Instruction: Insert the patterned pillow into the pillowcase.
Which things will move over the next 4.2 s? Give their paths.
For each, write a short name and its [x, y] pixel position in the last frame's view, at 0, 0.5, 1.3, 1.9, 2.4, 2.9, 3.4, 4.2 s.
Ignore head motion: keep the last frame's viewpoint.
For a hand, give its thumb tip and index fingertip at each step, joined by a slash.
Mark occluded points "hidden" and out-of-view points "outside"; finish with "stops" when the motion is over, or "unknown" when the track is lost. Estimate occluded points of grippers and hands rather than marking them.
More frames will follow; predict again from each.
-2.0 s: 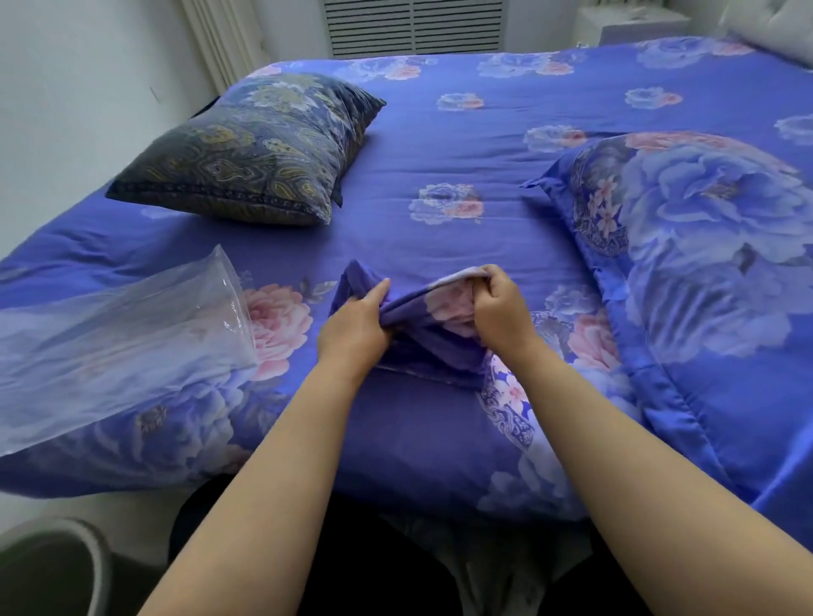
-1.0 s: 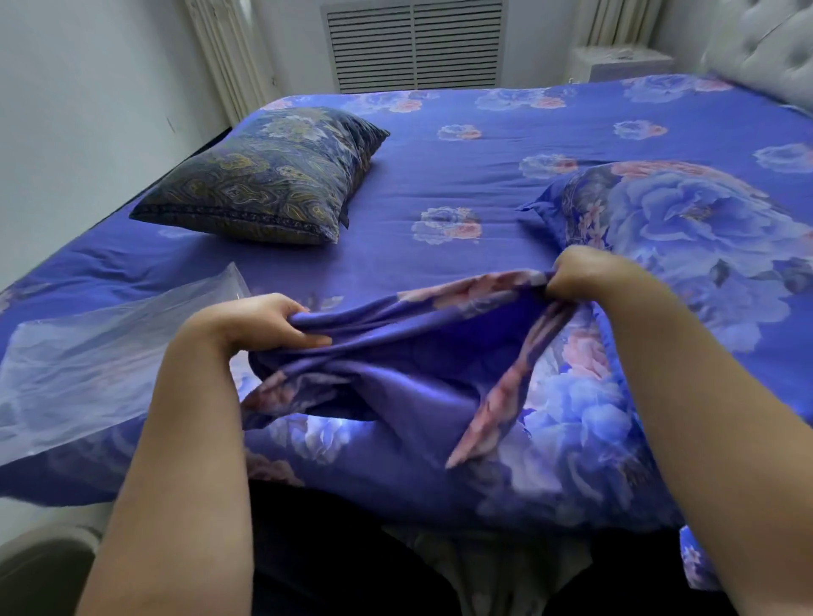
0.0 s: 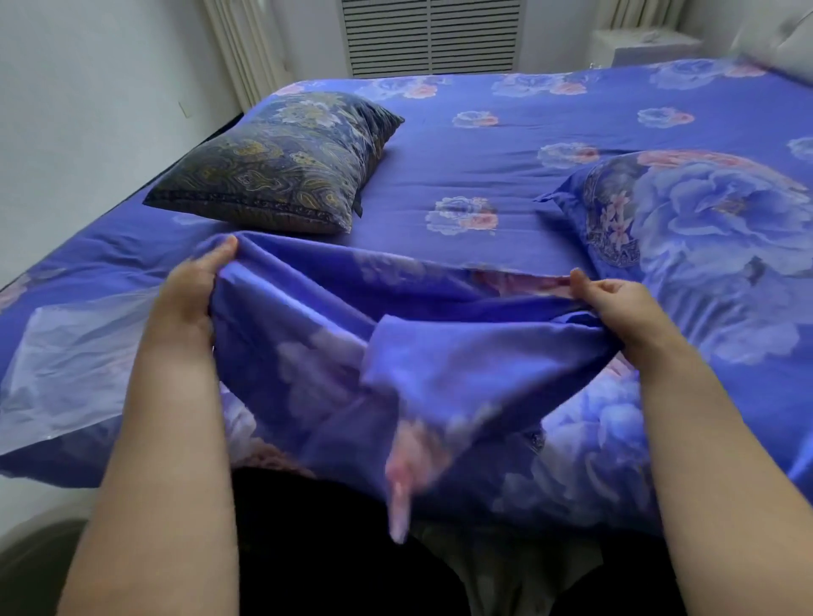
purple floral pillowcase: [394, 362] [429, 386] [440, 378] [454, 357] [398, 347] [367, 376] [356, 336] [354, 342]
left hand: [232, 233]/[248, 246] [375, 362]/[348, 337] [353, 363]/[312, 345] [358, 337]/[320, 320] [180, 292]/[169, 283] [420, 319]/[397, 348] [248, 243]/[266, 238] [285, 188]/[281, 190]
right hand: [564, 275]/[561, 302] [527, 358]/[528, 365] [503, 396]/[504, 385] [473, 322]/[503, 313] [453, 327]/[460, 323] [394, 368]/[400, 381] [406, 331]/[425, 311] [393, 265]/[394, 268]

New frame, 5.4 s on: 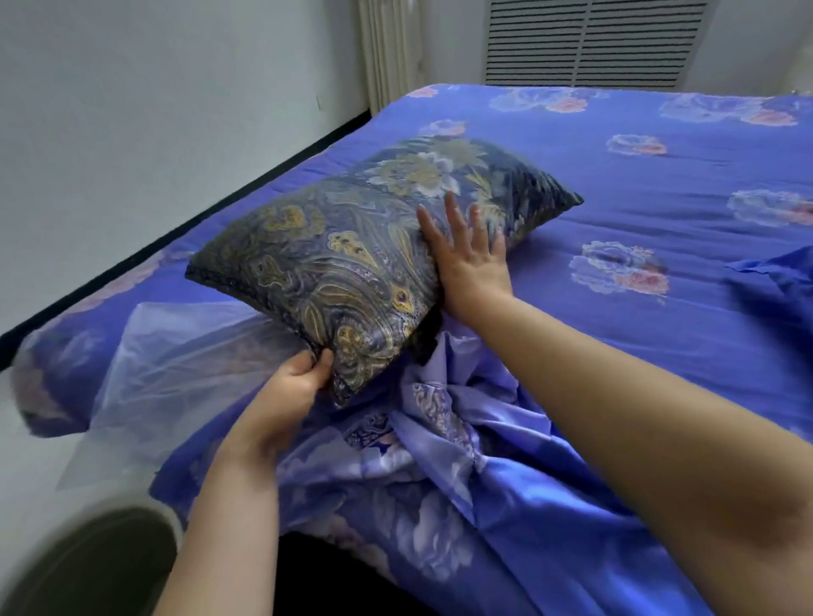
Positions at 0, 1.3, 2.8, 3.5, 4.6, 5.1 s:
purple floral pillowcase: [426, 451] [426, 451] [426, 451] [426, 451] [423, 502] [419, 541]
dark patterned pillow: [381, 248] outside outside outside outside outside
left hand: [330, 350]/[348, 352] [609, 418]/[589, 360] [587, 404]/[620, 363] [592, 399]/[574, 354] [431, 320]/[463, 362] [595, 240]/[602, 271]
right hand: [453, 274]/[423, 210] [667, 479]/[626, 452] [601, 474]/[647, 347] [620, 477]/[646, 445] [633, 454]/[618, 366] [565, 579]/[563, 526]

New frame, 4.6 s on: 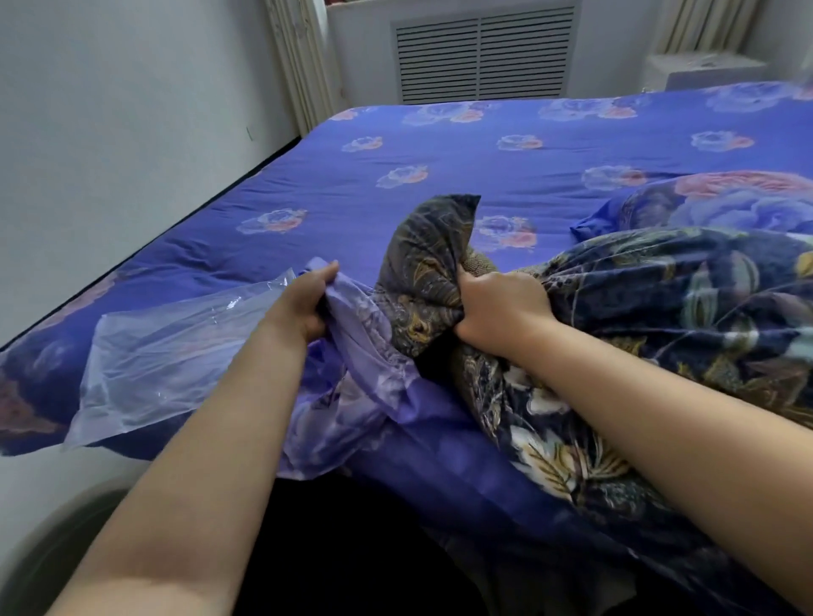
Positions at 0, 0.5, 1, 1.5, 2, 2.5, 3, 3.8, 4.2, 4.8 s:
purple floral pillowcase: [349, 381] [334, 370] [320, 425] [355, 399] [333, 342] [343, 338] [280, 273] [359, 236] [319, 258] [314, 290]
dark patterned pillow: [648, 356] [640, 378] [630, 385] [623, 374] [617, 379] [611, 373] [510, 408] [543, 408] [506, 414] [508, 420]
left hand: [341, 262]/[367, 288] [415, 185]/[422, 203] [395, 246]/[390, 257] [401, 280]/[400, 254] [472, 266]/[470, 276] [398, 365]/[359, 353] [323, 308]/[320, 298] [381, 327]/[368, 314] [324, 286]/[326, 259] [379, 314]/[382, 304]
right hand: [464, 312]/[454, 266] [416, 369]/[417, 348] [411, 389]/[396, 368] [413, 353]/[423, 281] [416, 340]/[415, 288] [424, 308]/[415, 280] [366, 239]/[370, 241] [453, 210]/[453, 204] [354, 285]/[410, 238] [403, 286]/[404, 278]

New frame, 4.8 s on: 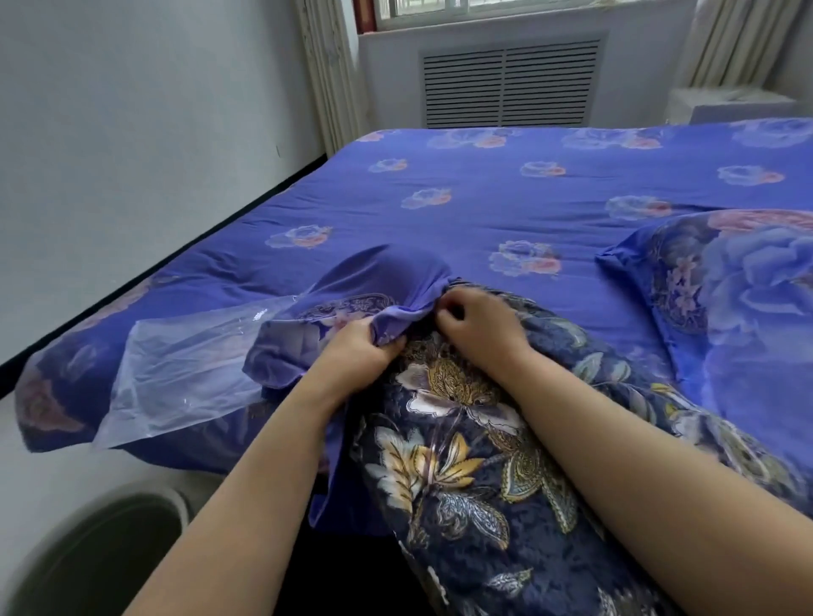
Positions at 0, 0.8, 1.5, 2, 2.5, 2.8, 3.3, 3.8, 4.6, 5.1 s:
purple floral pillowcase: [349, 311] [319, 308] [341, 297] [331, 322] [331, 326] [317, 314] [435, 275] [400, 293] [404, 306] [400, 287]
dark patterned pillow: [533, 451] [536, 480] [533, 483] [527, 493] [527, 490] [500, 478] [519, 474] [534, 501] [521, 458] [521, 458]
left hand: [408, 337]/[412, 327] [389, 236]/[394, 236] [450, 265]/[454, 275] [431, 274]/[431, 270] [439, 316]/[436, 313] [422, 279]/[416, 283] [405, 277]/[419, 252] [442, 321]/[444, 290] [436, 224]/[427, 237] [302, 185]/[305, 196]
right hand: [432, 310]/[433, 302] [415, 338]/[411, 274] [427, 322]/[436, 299] [445, 305]/[477, 245] [459, 297]/[444, 270] [456, 263]/[452, 276] [498, 300]/[520, 309] [529, 333]/[530, 334] [498, 216]/[495, 238] [550, 206]/[540, 214]

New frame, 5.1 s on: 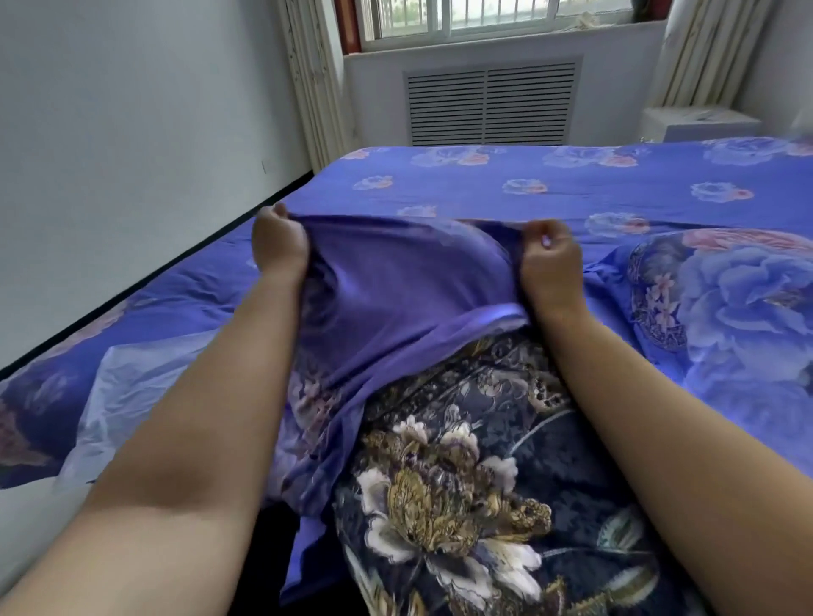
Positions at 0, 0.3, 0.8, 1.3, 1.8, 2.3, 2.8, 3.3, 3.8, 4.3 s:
purple floral pillowcase: [381, 311] [372, 313] [363, 319] [367, 332] [348, 326] [357, 361] [372, 366] [367, 373] [344, 371] [345, 359]
dark patterned pillow: [508, 489] [508, 489] [525, 495] [539, 499] [517, 507] [562, 417] [566, 401] [569, 405] [551, 421] [557, 426]
left hand: [280, 210]/[284, 220] [357, 273]/[337, 269] [411, 322]/[423, 282] [408, 373]/[385, 332] [340, 418]/[317, 364] [365, 397]/[367, 400] [341, 375]/[350, 371] [343, 418]/[344, 408] [322, 417]/[304, 426] [367, 350]/[374, 364]
right hand: [528, 231]/[519, 238] [514, 268]/[530, 259] [495, 326]/[521, 305] [405, 431]/[475, 363] [454, 293]/[464, 307] [440, 339]/[459, 293] [442, 393]/[448, 398] [450, 317]/[452, 321] [392, 386]/[398, 373] [465, 301]/[506, 265]

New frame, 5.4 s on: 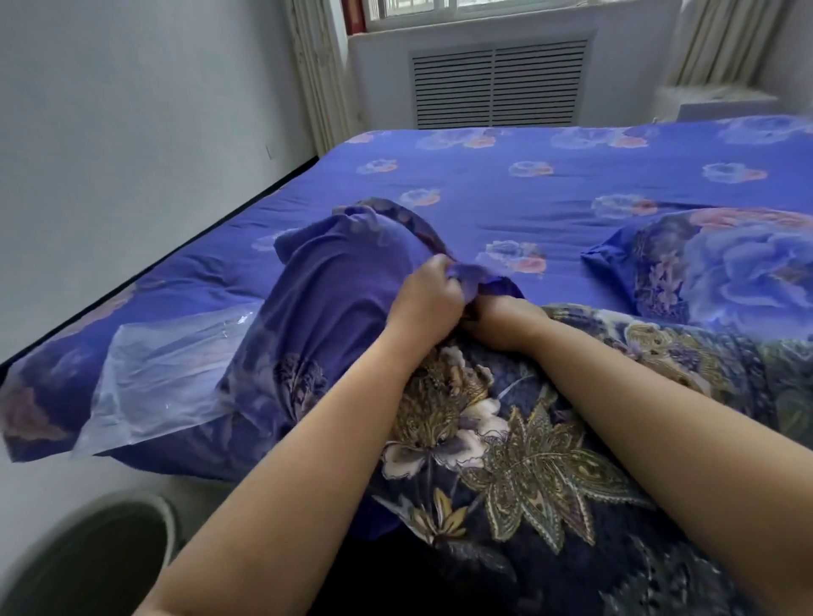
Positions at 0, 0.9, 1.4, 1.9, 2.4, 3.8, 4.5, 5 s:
purple floral pillowcase: [343, 305] [362, 327] [431, 355] [498, 386] [481, 383] [493, 396] [499, 396] [492, 409]
dark patterned pillow: [553, 432] [553, 423] [545, 228] [473, 272] [466, 270] [468, 278] [481, 276] [472, 280]
left hand: [457, 271]/[451, 286] [376, 271]/[354, 275] [424, 378]/[420, 410] [376, 358]/[357, 360] [365, 345]/[365, 355] [377, 322]/[387, 321] [393, 305]/[392, 329] [352, 316]/[349, 319]
right hand: [450, 320]/[448, 301] [491, 328]/[507, 306] [452, 169]/[443, 172] [440, 333]/[448, 295] [463, 292]/[477, 290] [426, 306]/[463, 297] [533, 270]/[573, 296] [500, 273]/[508, 294]

